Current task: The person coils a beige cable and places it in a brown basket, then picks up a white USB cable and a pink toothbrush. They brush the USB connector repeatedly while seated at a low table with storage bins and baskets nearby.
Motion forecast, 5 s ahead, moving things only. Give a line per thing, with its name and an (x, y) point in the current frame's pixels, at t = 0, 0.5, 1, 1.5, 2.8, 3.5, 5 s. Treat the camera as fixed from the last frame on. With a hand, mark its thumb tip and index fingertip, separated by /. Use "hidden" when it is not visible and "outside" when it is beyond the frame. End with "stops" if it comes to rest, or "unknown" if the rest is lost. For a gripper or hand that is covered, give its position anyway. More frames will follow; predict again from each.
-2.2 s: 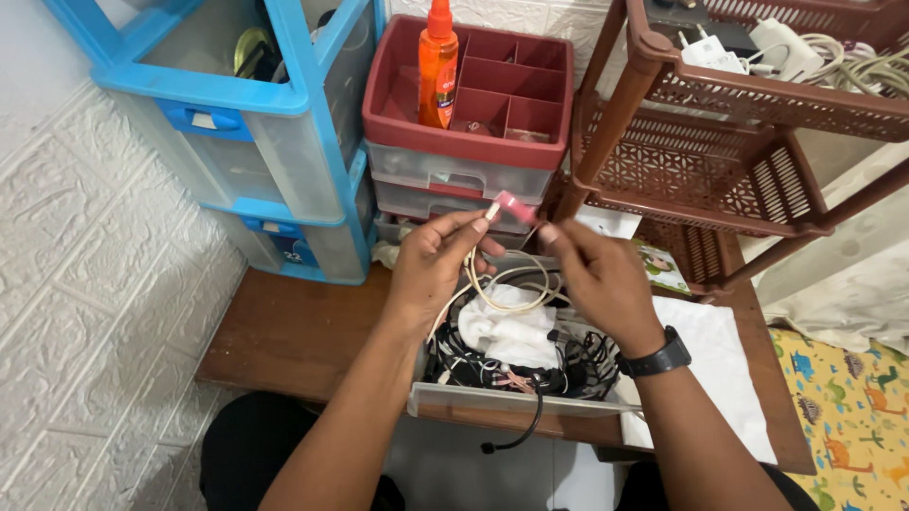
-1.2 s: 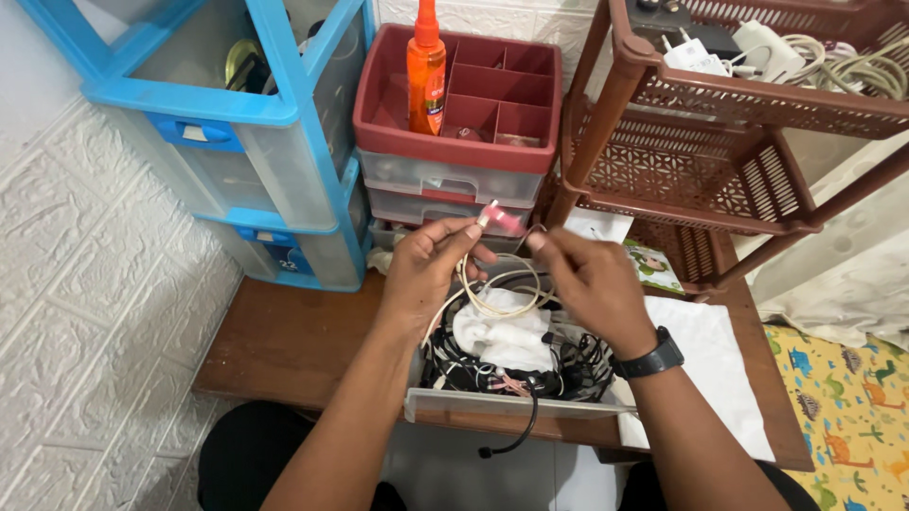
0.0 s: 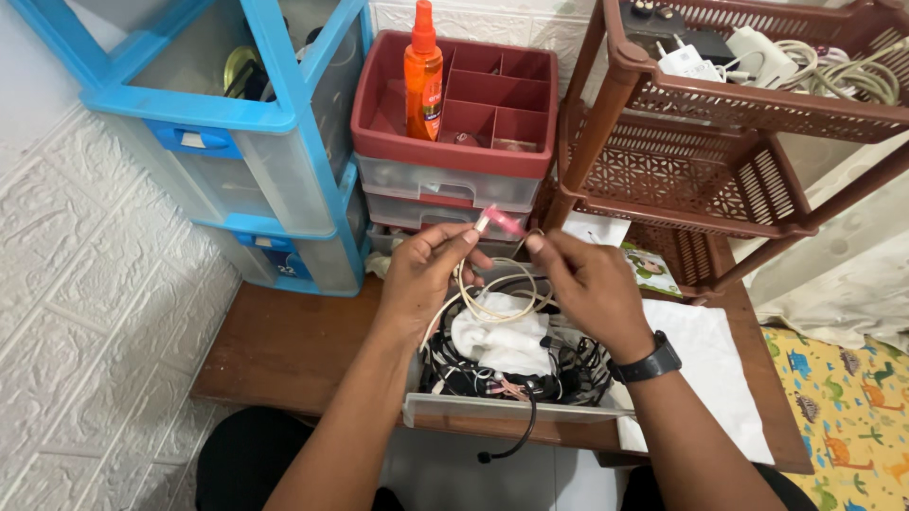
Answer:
left hand: (473, 237)/(484, 235) (469, 232)/(480, 228) (471, 235)/(482, 233) (467, 232)/(471, 224) (468, 233)/(473, 224) (467, 233)/(469, 223) (478, 239)/(483, 231)

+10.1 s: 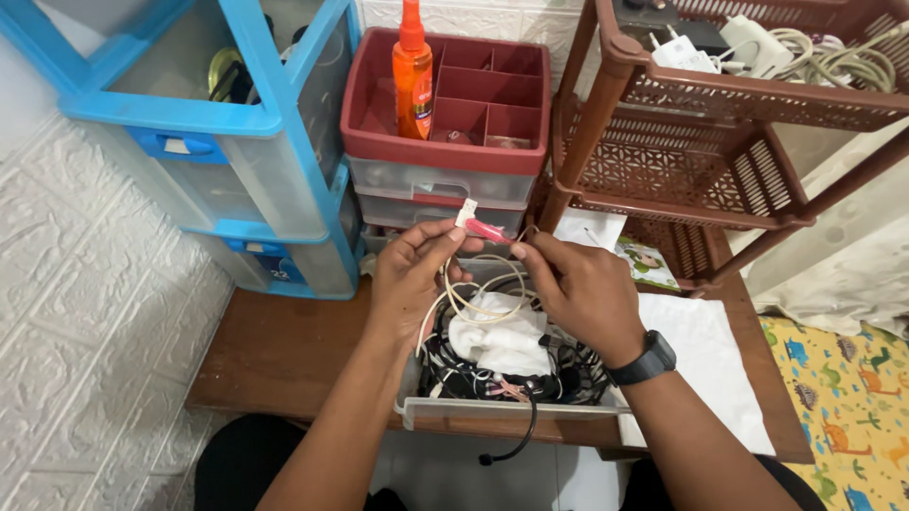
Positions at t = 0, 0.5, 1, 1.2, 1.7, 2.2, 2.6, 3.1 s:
pink toothbrush: (501, 238) (497, 241) (509, 232) (508, 231) (500, 239) (528, 209) (524, 211) (515, 217)
left hand: (456, 234)/(459, 228) (455, 238)/(458, 228) (458, 239)/(463, 231) (456, 238)/(463, 230) (456, 238)/(462, 231) (457, 237)/(460, 230) (478, 248)/(482, 240) (482, 250)/(488, 241)
right hand: (517, 249)/(529, 248) (513, 252)/(536, 259) (518, 250)/(523, 260) (521, 247)/(526, 256) (518, 244)/(525, 258) (538, 229)/(533, 242) (496, 238)/(497, 227) (498, 246)/(496, 233)

